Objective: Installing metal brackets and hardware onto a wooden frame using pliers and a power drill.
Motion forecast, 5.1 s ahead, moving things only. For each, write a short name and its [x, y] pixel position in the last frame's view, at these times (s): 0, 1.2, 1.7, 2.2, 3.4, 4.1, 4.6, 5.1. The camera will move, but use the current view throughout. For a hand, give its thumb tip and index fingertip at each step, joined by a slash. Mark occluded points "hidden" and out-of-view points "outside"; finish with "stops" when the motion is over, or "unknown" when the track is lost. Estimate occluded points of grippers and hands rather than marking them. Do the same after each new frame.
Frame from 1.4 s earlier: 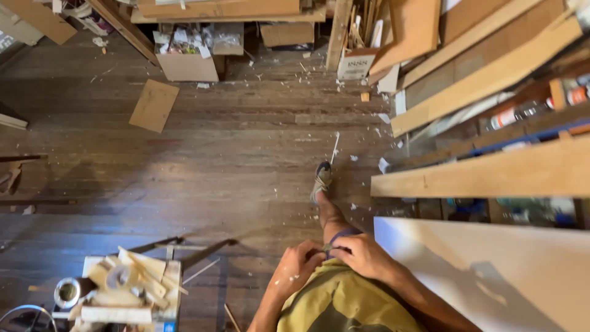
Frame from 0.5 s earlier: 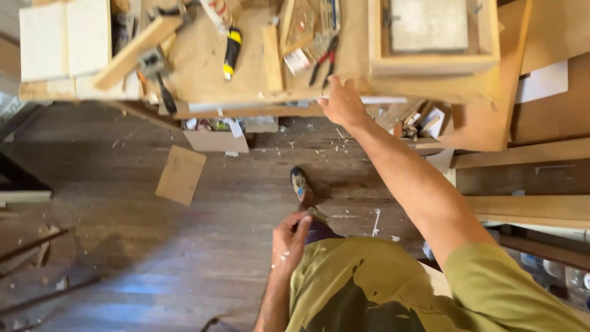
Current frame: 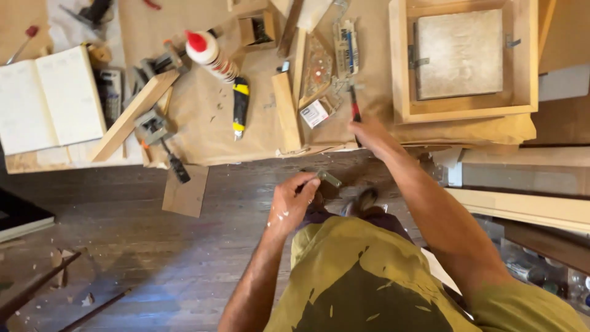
red and black handled pliers: [355, 112] [502, 168] [470, 203] [443, 202] [425, 168] [423, 170] [421, 174] [416, 176]
L-shaped metal bracket: [327, 178] [431, 111] [459, 116] [443, 146] [415, 137] [409, 135] [410, 137] [406, 141]
left hand: [318, 181]/[321, 178] [433, 125]/[433, 122] [451, 117]/[454, 118] [439, 136]/[434, 136] [420, 129]/[414, 133] [418, 142]/[417, 144] [418, 146]/[419, 148] [425, 146]/[411, 156]
right hand: [342, 127]/[353, 124] [499, 173]/[500, 172] [470, 204]/[470, 205] [443, 210]/[444, 196] [425, 173]/[428, 169] [424, 172]/[424, 168] [420, 174]/[421, 173] [412, 177]/[417, 180]

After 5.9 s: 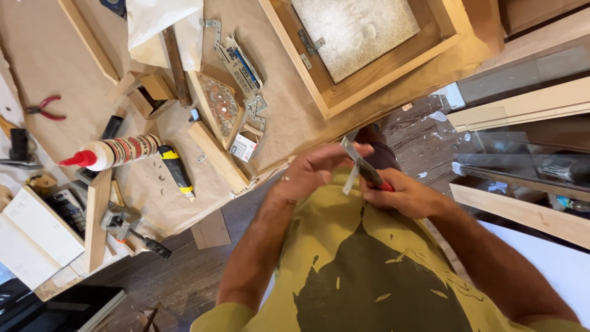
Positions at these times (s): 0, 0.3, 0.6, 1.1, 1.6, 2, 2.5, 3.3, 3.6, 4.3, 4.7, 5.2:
red and black handled pliers: [376, 179] [365, 211] [362, 249] [360, 263] [355, 222] [352, 212] [349, 190] [341, 173] [314, 140] [284, 107] stops
L-shaped metal bracket: [351, 164] [349, 214] [350, 257] [355, 275] [363, 226] [360, 212] [334, 189] [292, 158] [284, 161] [318, 138] [412, 3] outside
left hand: [332, 179]/[360, 145] [348, 239]/[385, 213] [351, 278]/[377, 255] [357, 288]/[374, 262] [380, 238]/[374, 219] [382, 212]/[369, 206] [334, 185]/[336, 170] [292, 150]/[283, 151] [284, 154]/[279, 146] [319, 136]/[309, 123] [323, 92]/[313, 82] [329, 100]/[320, 94]
right hand: [366, 198]/[373, 203] [364, 233]/[359, 236] [370, 254]/[371, 249] [366, 259]/[379, 253] [359, 227]/[371, 227] [351, 225]/[365, 221] [346, 200]/[350, 200] [329, 180]/[336, 177] [311, 159]/[318, 133] [322, 143]/[321, 141] [419, 14]/[422, 16] outside

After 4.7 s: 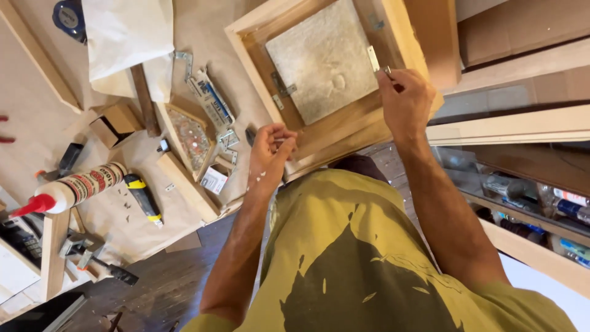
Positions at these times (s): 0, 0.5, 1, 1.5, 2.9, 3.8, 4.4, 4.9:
L-shaped metal bracket: [376, 63] [369, 36] [374, 46] [374, 49] [370, 41] [373, 45] [374, 48] [372, 41]
left hand: [292, 139]/[283, 127] [298, 147]/[289, 138] [293, 140]/[287, 132] [289, 139]/[283, 132] [290, 143]/[283, 134] [293, 148]/[287, 140] [287, 150]/[280, 142] [283, 153]/[277, 145]
right hand: [382, 74]/[384, 75] [375, 50]/[372, 44] [380, 62]/[377, 57] [381, 64]/[379, 60] [378, 58]/[374, 53] [376, 66]/[377, 61] [377, 67]/[379, 60] [379, 57]/[375, 57]

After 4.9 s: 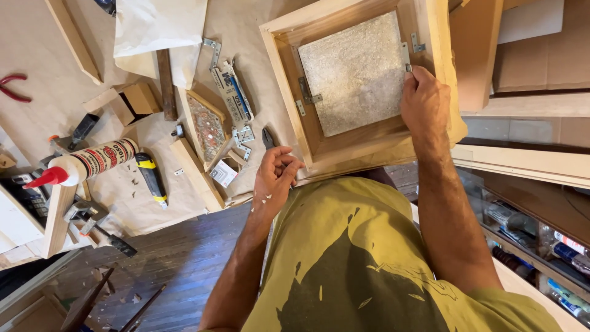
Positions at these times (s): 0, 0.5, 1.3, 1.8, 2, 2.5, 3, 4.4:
L-shaped metal bracket: [407, 59] [407, 58] [408, 60] [407, 59] [406, 58] [405, 56] [405, 56] [356, 102]
blue pen: [241, 94] [241, 94] [241, 94] [240, 87] [262, 66] [389, 74] [393, 71] [235, 105]
left hand: [296, 162]/[291, 152] [283, 151]/[274, 142] [241, 144]/[242, 143] [237, 107]/[236, 100] [258, 89]/[242, 53] [374, 87]/[371, 94] [382, 82]/[373, 91] [282, 142]/[273, 117]
right hand: [410, 78]/[406, 76] [410, 78]/[409, 76] [408, 80]/[405, 84] [411, 90]/[410, 69] [417, 92]/[410, 69] [416, 91]/[402, 77] [416, 91]/[404, 71] [368, 112]/[361, 122]

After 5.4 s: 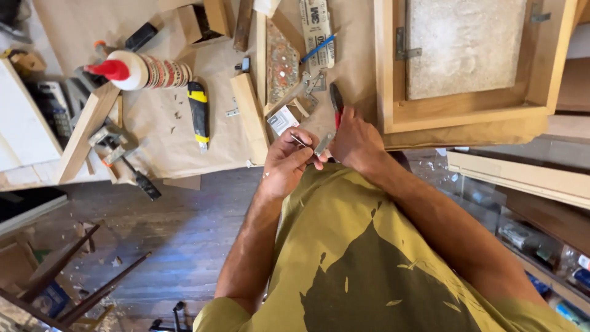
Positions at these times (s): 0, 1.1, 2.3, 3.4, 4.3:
red and black handled pliers: [338, 111] [438, 197] [432, 213] [423, 200] [463, 203]
L-shaped metal bracket: [316, 146] [407, 157] [402, 183] [391, 183] [421, 199]
left hand: [310, 149]/[309, 141] [403, 161]/[429, 144] [420, 209]/[405, 194] [419, 206]/[389, 196] [413, 210]/[416, 216]
right hand: [334, 142]/[347, 120] [434, 202]/[431, 181] [431, 220]/[436, 209] [425, 208]/[434, 203] [492, 201]/[483, 181]

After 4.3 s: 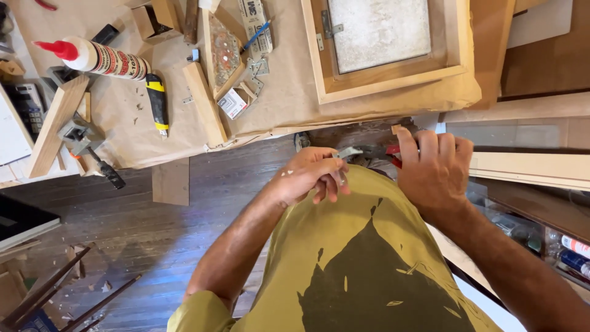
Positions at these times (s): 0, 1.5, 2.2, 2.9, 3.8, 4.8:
red and black handled pliers: [387, 153] [372, 164] [375, 171] [376, 174] [366, 184] [337, 176]
L-shaped metal bracket: [348, 153] [338, 145] [339, 151] [347, 152] [340, 169] [292, 163]
left hand: [341, 163]/[347, 171] [334, 148]/[326, 161] [333, 153]/[324, 165] [340, 143]/[351, 146] [338, 155]/[347, 164] [289, 159]/[293, 149]
right hand: [411, 148]/[403, 131] [377, 171]/[369, 148] [373, 175]/[373, 163] [373, 181]/[382, 182] [361, 193]/[376, 189] [353, 173]/[355, 165]

